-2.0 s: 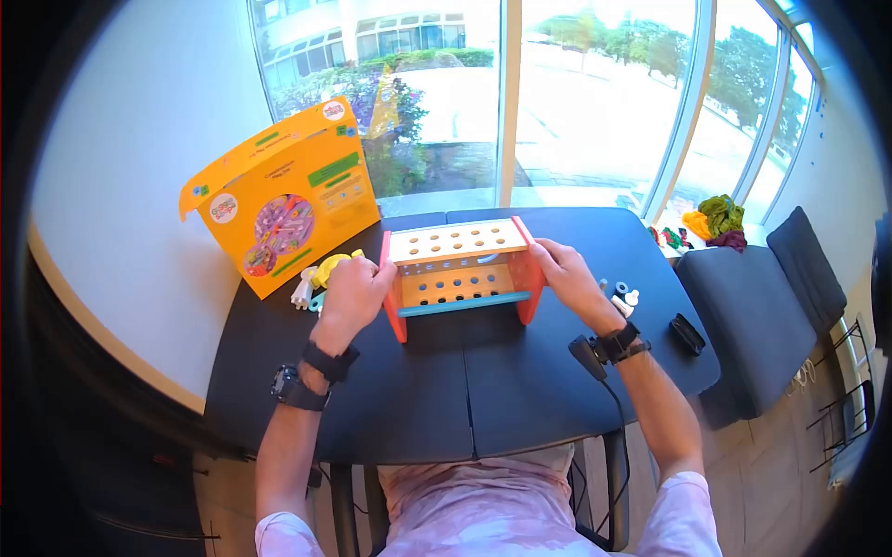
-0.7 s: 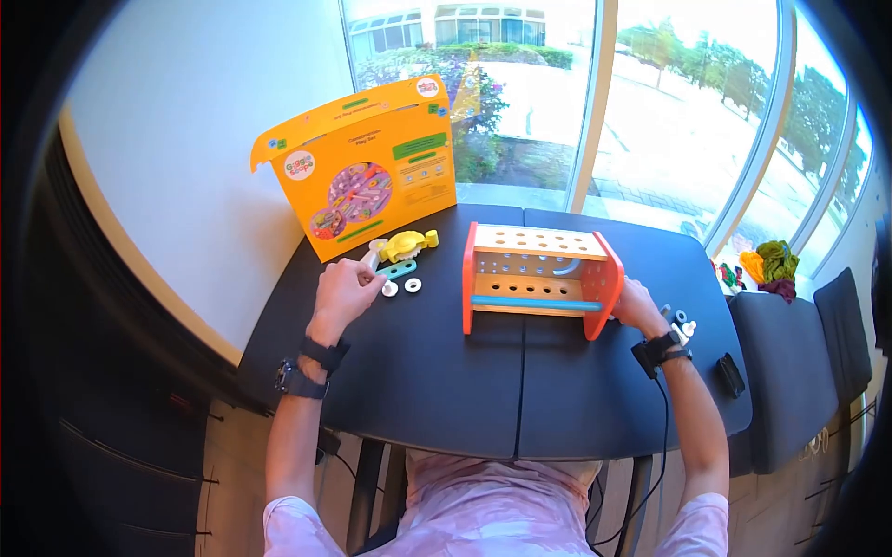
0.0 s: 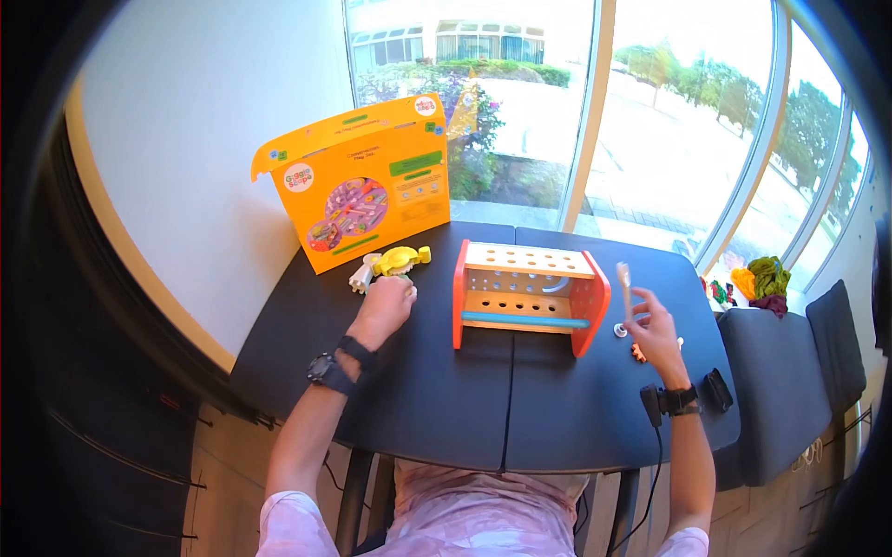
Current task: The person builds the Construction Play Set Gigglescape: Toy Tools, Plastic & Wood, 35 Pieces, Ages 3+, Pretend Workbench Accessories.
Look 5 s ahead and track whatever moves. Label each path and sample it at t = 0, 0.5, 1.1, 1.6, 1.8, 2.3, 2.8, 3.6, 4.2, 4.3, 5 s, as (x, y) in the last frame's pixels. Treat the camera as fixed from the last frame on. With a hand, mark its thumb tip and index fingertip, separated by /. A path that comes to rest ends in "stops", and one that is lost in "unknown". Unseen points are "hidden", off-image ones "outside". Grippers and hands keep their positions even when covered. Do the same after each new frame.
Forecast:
wooden toy workbench with red sides: (527, 294) (527, 294) (527, 294) (527, 294) (527, 294) (547, 295) (562, 297) stops
cream toy wrench: (626, 290) (530, 354) (516, 381) (495, 390) (501, 381) (516, 359) (512, 318) (504, 326) stops
white toy nut: (428, 316) (469, 342) (493, 365) (489, 358) (496, 351) (513, 338) hidden hidden hidden hidden hidden
white toy bolt: (382, 304) (382, 304) (382, 304) (382, 304) (382, 304) (382, 304) (382, 304) (436, 298) (470, 294) (474, 295) (486, 291)
left hand: (416, 297)/(410, 292) (452, 339)/(479, 331) (473, 350)/(493, 351) (483, 329)/(466, 348) (455, 306)/(446, 307) (485, 319)/(477, 286) (471, 316)/(470, 280) (407, 298)/(396, 294) (474, 303)/(474, 292) (476, 300)/(477, 289) (483, 298)/(487, 281)
right hand: (625, 324)/(631, 294) (567, 383)/(545, 357) (540, 406)/(519, 381) (511, 426)/(495, 391) (512, 413)/(499, 383) (519, 379)/(516, 360) (510, 337)/(508, 326) (505, 335)/(500, 328) stops

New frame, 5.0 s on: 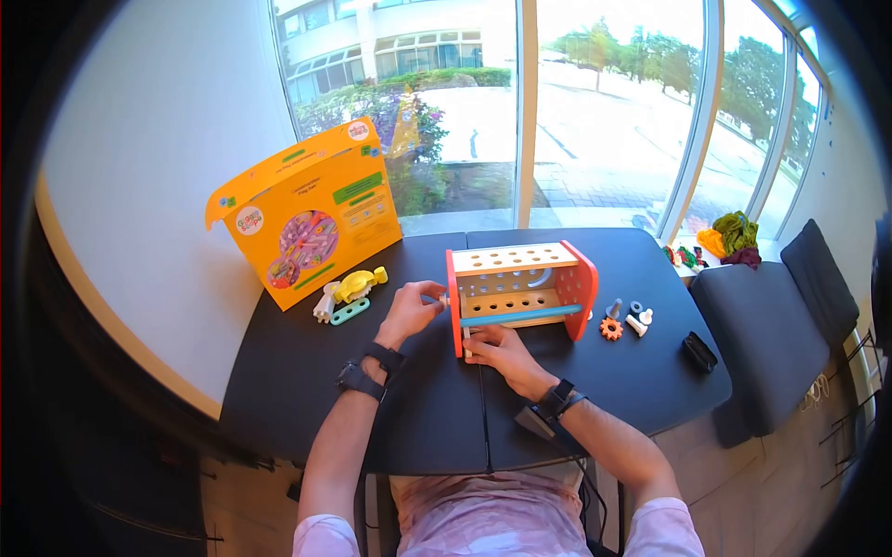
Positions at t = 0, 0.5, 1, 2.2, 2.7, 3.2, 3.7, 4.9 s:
left hand: (443, 307)/(445, 290) (442, 301)/(444, 286) (441, 304)/(441, 299) (440, 299)/(440, 308) (440, 308)/(443, 297) (434, 313)/(444, 292) (442, 305)/(444, 293) (439, 300)/(443, 300)

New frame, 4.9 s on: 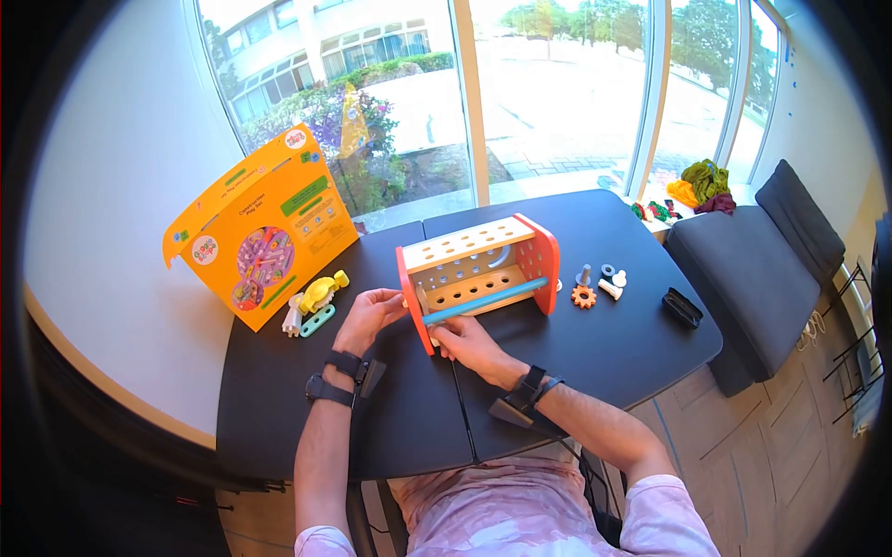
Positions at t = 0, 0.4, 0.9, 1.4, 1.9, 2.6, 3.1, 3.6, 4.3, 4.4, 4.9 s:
cream toy wrench: (431, 331) (430, 330) (433, 330) (433, 330) (426, 326) (425, 325) (426, 325) (425, 327) (443, 361) (444, 370) (457, 378)
left hand: (400, 295)/(406, 295) (404, 301)/(407, 293) (402, 303)/(405, 289) (404, 294)/(408, 290) (397, 292)/(401, 290) (403, 290)/(406, 281) (405, 294)/(404, 284) (405, 298)/(404, 293) (381, 268)/(380, 249) (399, 280)/(391, 247) (400, 308)/(392, 266)
right hand: (429, 328)/(426, 336) (430, 325)/(426, 336) (434, 323)/(433, 340) (432, 324)/(425, 334) (428, 322)/(422, 335) (424, 320)/(419, 334) (424, 323)/(419, 335) (424, 323)/(419, 334) (458, 383)/(444, 373) (463, 399)/(451, 393) (480, 411)/(467, 400)

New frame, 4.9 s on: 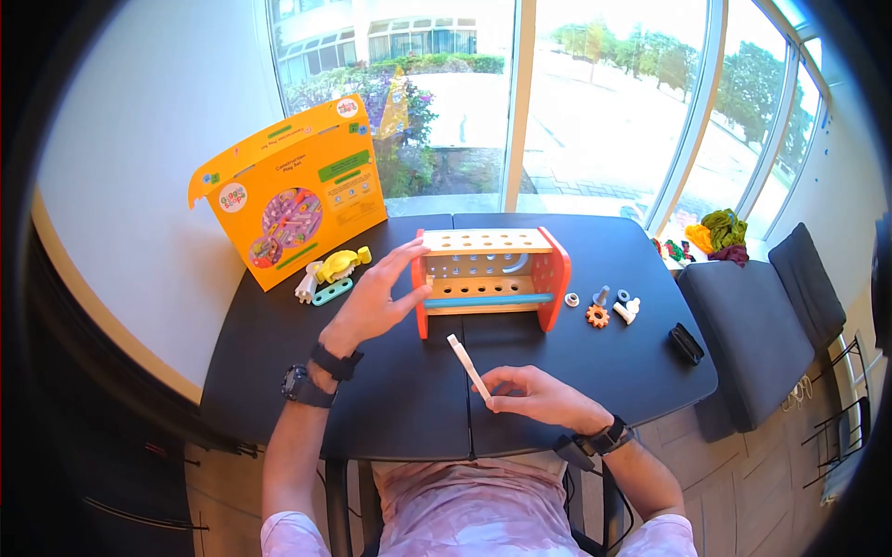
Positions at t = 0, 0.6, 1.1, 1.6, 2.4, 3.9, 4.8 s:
cream toy wrench: (470, 369) (478, 348) (458, 315) (444, 328) (476, 335) (497, 391) (475, 349)
gray toy nut: (623, 295) (623, 295) (623, 295) (623, 295) (544, 311) (509, 359) (473, 313)
left hand: (428, 291)/(428, 249) (418, 287)/(415, 250) (457, 332)/(462, 332) (441, 344)/(446, 341) (452, 355)/(468, 309) (494, 413)/(515, 390) (476, 356)/(492, 342)
right hand: (487, 405)/(475, 393) (489, 385)/(475, 372) (486, 380)/(472, 370) (627, 280)/(624, 273) (557, 320)/(541, 297) (520, 351)/(516, 341) (599, 301)/(607, 295)

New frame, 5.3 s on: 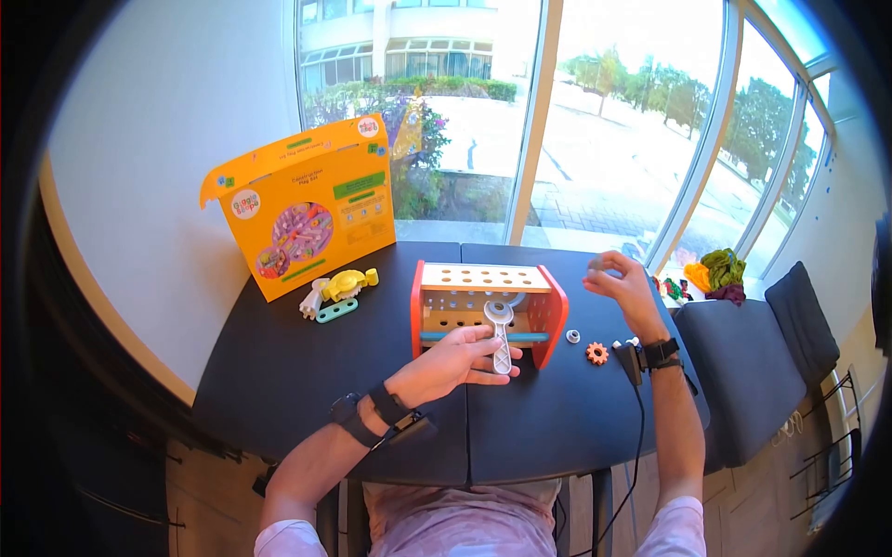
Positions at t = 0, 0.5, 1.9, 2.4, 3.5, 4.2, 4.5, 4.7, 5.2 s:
cream toy wrench: (500, 337) (513, 319) (508, 315) stops
gray toy bolt: (590, 274) (519, 250) (505, 269) stops
left hand: (501, 339)/(513, 337) (512, 320)/(521, 318) (506, 309)/(519, 307) (501, 303)/(514, 303) stops
right hand: (592, 274)/(590, 267) (523, 259)/(525, 243) (504, 261)/(495, 259) (499, 265)/(508, 261) (492, 259)/(512, 262) stops

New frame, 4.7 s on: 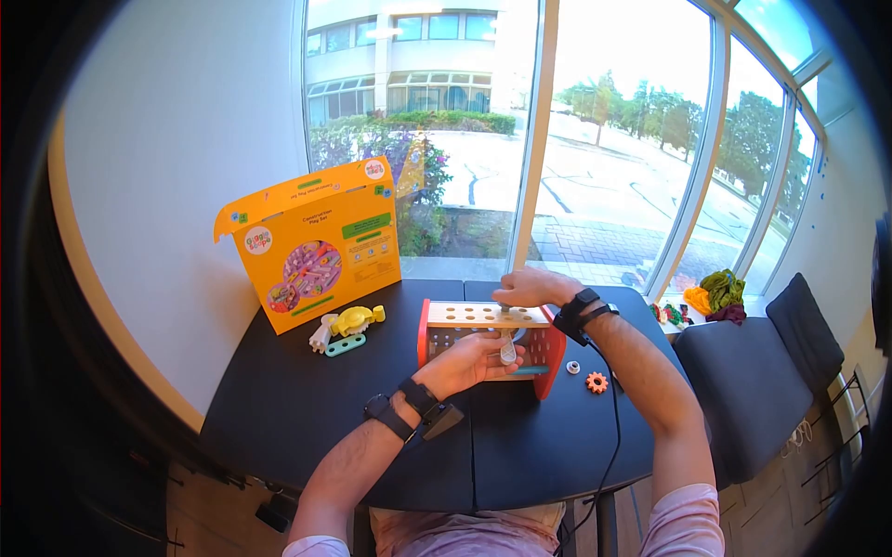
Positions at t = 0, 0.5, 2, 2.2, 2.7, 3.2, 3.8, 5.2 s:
cream toy wrench: (507, 348) (509, 348) (508, 348) (508, 348) (508, 348) (508, 349) (507, 349) (357, 372)
left hand: (504, 335)/(516, 337) (504, 336)/(516, 337) (505, 336)/(517, 336) (505, 336)/(516, 337) (505, 336)/(516, 337) (506, 336)/(516, 337) (506, 337)/(516, 338) (349, 390)/(345, 377)
right hand: (494, 293)/(511, 299) (493, 296)/(510, 301) (494, 298)/(511, 303) (495, 297)/(512, 303) (492, 299)/(511, 304) (492, 298)/(512, 303) (497, 305)/(506, 307) (592, 357)/(603, 360)

